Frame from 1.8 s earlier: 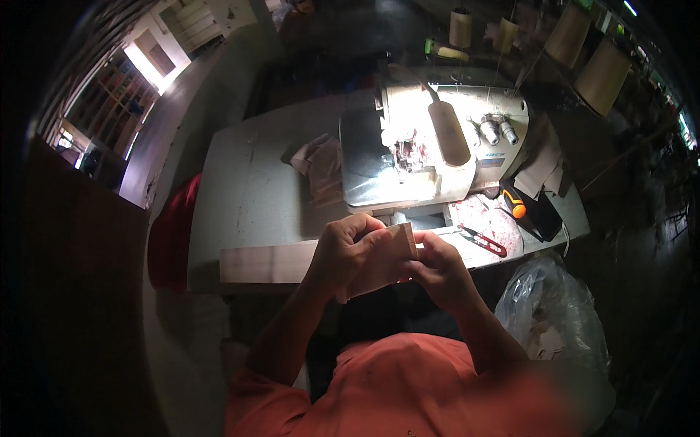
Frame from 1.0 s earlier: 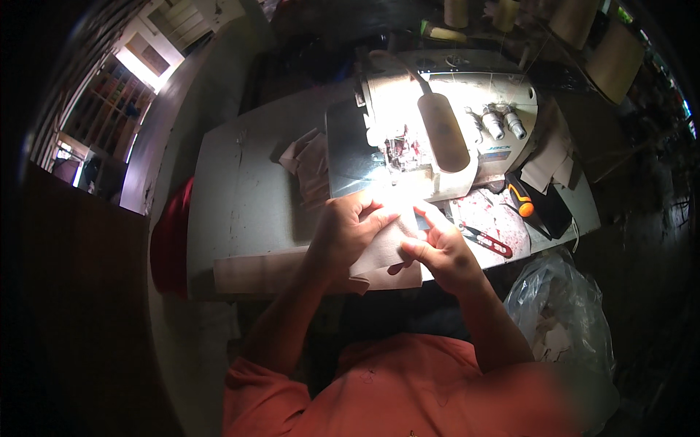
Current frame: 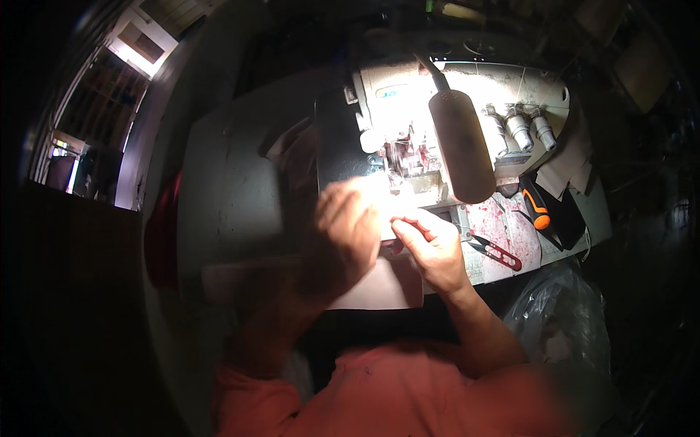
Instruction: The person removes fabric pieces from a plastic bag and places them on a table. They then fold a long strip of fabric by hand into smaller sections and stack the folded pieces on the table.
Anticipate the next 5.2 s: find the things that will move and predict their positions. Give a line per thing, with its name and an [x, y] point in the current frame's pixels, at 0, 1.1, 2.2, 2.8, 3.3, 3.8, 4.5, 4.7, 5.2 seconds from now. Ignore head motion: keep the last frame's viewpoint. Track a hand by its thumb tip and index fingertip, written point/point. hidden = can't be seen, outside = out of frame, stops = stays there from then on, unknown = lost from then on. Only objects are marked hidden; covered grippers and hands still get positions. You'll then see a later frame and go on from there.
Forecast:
pale pink fabric strip: [381, 212] [298, 156] [298, 156] [298, 156] [298, 156] hidden hidden hidden hidden
pale pink fabric strip: [282, 282] [301, 278] [384, 291] [386, 229] [381, 204] [343, 158] [299, 159] stops
pale pink fabric strip: hidden hidden [277, 282] [277, 282] [277, 282] [277, 282] [300, 282] [299, 284] [310, 283]
left hand: [376, 213]/[380, 202] [391, 282]/[385, 283] [387, 286]/[392, 260] [383, 216]/[382, 205] [376, 210]/[380, 199] [339, 143]/[337, 128] [398, 277]/[393, 275] [387, 299]/[383, 298] [306, 300]/[290, 280]
right hand: [398, 225]/[389, 214] [407, 290]/[413, 279] [404, 310]/[396, 297] [401, 245]/[406, 218] [398, 226]/[392, 209] [457, 258]/[452, 248] [446, 269]/[443, 260] [406, 277]/[409, 278] [392, 275]/[380, 271]

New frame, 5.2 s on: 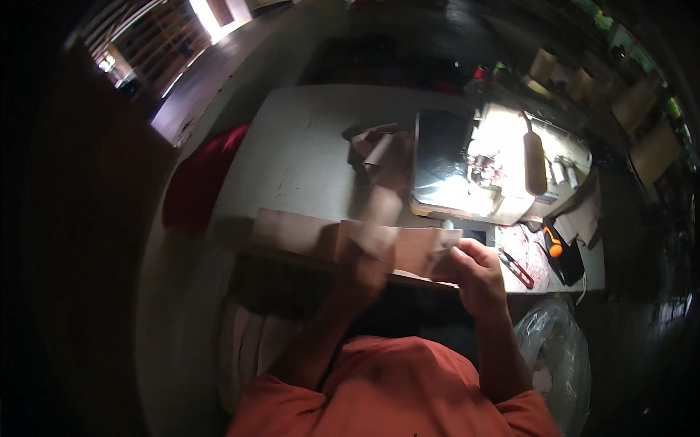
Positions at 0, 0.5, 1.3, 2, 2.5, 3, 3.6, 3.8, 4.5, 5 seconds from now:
pale pink fabric strip: [383, 243] [435, 269] [450, 225] [439, 189] [407, 143] stops
pale pink fabric strip: [312, 237] [312, 237] [312, 237] [312, 237] [312, 237] [352, 246] [375, 248] [368, 248] [430, 260] [451, 222]
left hand: [376, 255]/[378, 228] [463, 247]/[459, 236] [459, 214]/[463, 205] [440, 180]/[448, 171] [461, 271]/[458, 257] [449, 256]/[443, 259] [258, 218]/[273, 199] [311, 220]/[306, 188] [450, 237]/[447, 239] [466, 203]/[465, 197]
right hand: [458, 250]/[445, 247] [460, 262]/[456, 255] [458, 241]/[470, 223] [473, 230]/[468, 219] [475, 258]/[477, 251] [451, 269]/[456, 260] [482, 249]/[474, 255] [459, 245]/[453, 255] [452, 269]/[451, 260] [461, 233]/[472, 215]

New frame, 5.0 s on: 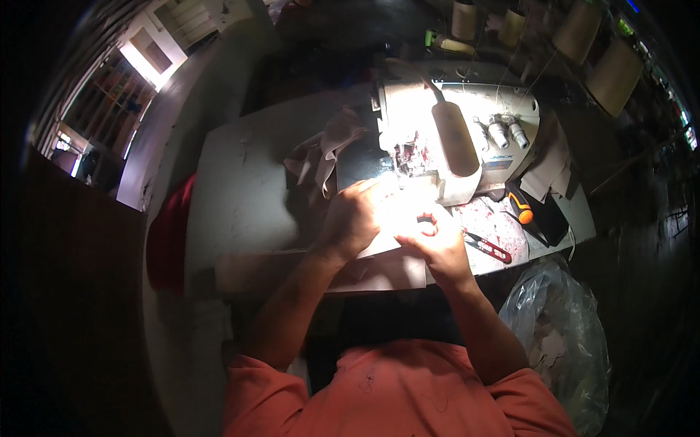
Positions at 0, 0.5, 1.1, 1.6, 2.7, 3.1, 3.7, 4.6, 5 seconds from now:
pale pink fabric strip: [392, 224] [385, 211] [358, 167] [345, 145] [345, 145] [345, 145] [345, 145] [345, 145] hidden
pale pink fabric strip: [284, 271] [284, 271] [284, 271] [316, 272] [306, 273] [345, 273] [380, 247] [376, 193] [329, 149]
left hand: [398, 203]/[396, 195] [385, 194]/[389, 185] [364, 147]/[364, 133] [409, 268]/[402, 268] [230, 270]/[226, 245] [409, 295]/[385, 237] [391, 216]/[382, 216] [378, 187]/[382, 176] [383, 192]/[378, 190]
right hand: [400, 236]/[410, 211] [401, 221]/[397, 211] [445, 238]/[440, 230] [448, 259]/[445, 252] [408, 243]/[401, 250] [405, 269]/[398, 256] [401, 249]/[397, 231] [412, 221]/[404, 212] [454, 248]/[449, 242]

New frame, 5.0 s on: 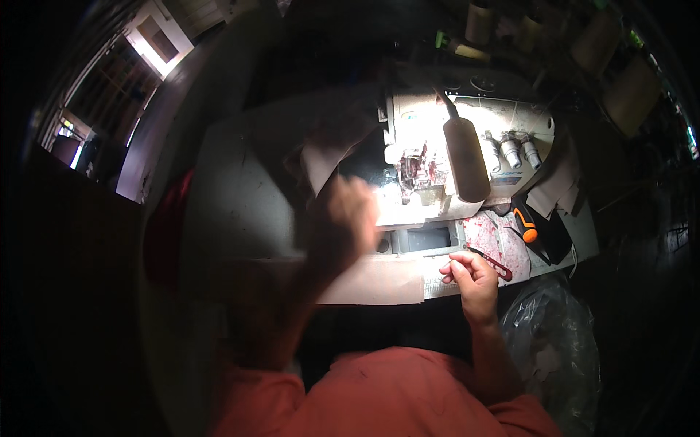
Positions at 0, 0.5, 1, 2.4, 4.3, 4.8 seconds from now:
pale pink fabric strip: [334, 282] [299, 285] [303, 282] [383, 224] [332, 146] [332, 146]
pale pink fabric strip: hidden hidden [224, 292] [224, 292] [319, 296] [371, 302]
left hand: [382, 205]/[377, 202] [383, 293]/[383, 299] [257, 276]/[257, 244] [385, 209]/[389, 201] [338, 288]/[321, 249] [387, 269]/[389, 259]
right hand: [454, 263]/[448, 257] [396, 287]/[400, 285] [408, 263]/[402, 271] [401, 237]/[396, 222] [390, 267]/[381, 269] [402, 291]/[394, 282]

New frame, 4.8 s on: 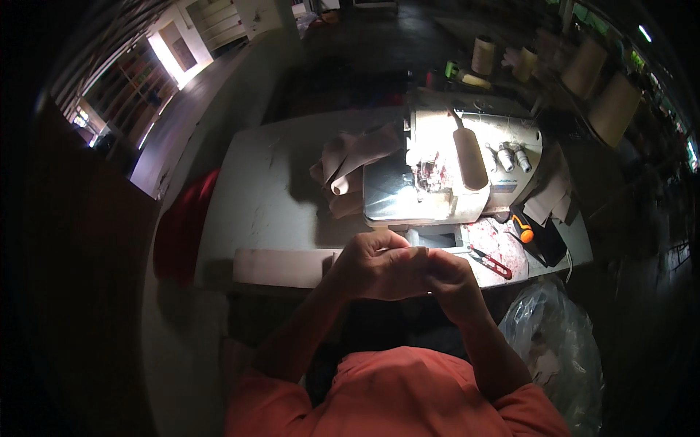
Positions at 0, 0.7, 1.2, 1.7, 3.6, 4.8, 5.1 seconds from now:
pale pink fabric strip: [394, 275] [407, 221] [398, 197] [355, 152] stops
pale pink fabric strip: [301, 269] [301, 269] [301, 269] [301, 269] [392, 278] [397, 222] [391, 206]
left hand: [406, 251]/[407, 246] [406, 216]/[408, 205] [400, 204]/[406, 191] [389, 216]/[388, 213] [406, 250]/[406, 243] [406, 202]/[409, 195] [404, 199]/[408, 190]
right hand: [418, 271]/[411, 264] [417, 236]/[418, 222] [425, 229]/[419, 221] [452, 262]/[450, 255] [417, 276]/[412, 261] [417, 229]/[413, 219] [425, 229]/[419, 221]

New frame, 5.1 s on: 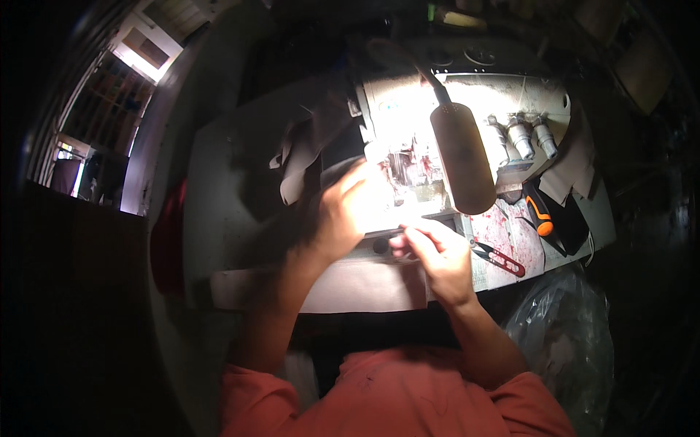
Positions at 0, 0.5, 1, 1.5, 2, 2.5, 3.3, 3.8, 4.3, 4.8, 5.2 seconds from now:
pale pink fabric strip: [370, 197] [311, 151] stops
pale pink fabric strip: [326, 287] [326, 287] [289, 304] [286, 290] [295, 284] [266, 279] [293, 312] [309, 300] [295, 278] [311, 277] [322, 279]
left hand: [379, 197]/[383, 185] [404, 277]/[400, 271] [387, 321]/[382, 319] [357, 288]/[353, 287] [201, 287]/[206, 264] [187, 302]/[192, 266] [187, 305]/[192, 279] [232, 301]/[237, 264] [261, 273]/[244, 234] [267, 285]/[275, 248] [279, 296]/[262, 245]
right hand: [411, 234]/[402, 222] [460, 266]/[454, 258] [404, 289]/[412, 290] [383, 270]/[397, 263] [418, 277]/[417, 262] [319, 272]/[316, 248] [430, 317]/[432, 307] [489, 269]/[484, 264] [497, 249]/[502, 232] [348, 294]/[347, 290] [371, 286]/[362, 288]

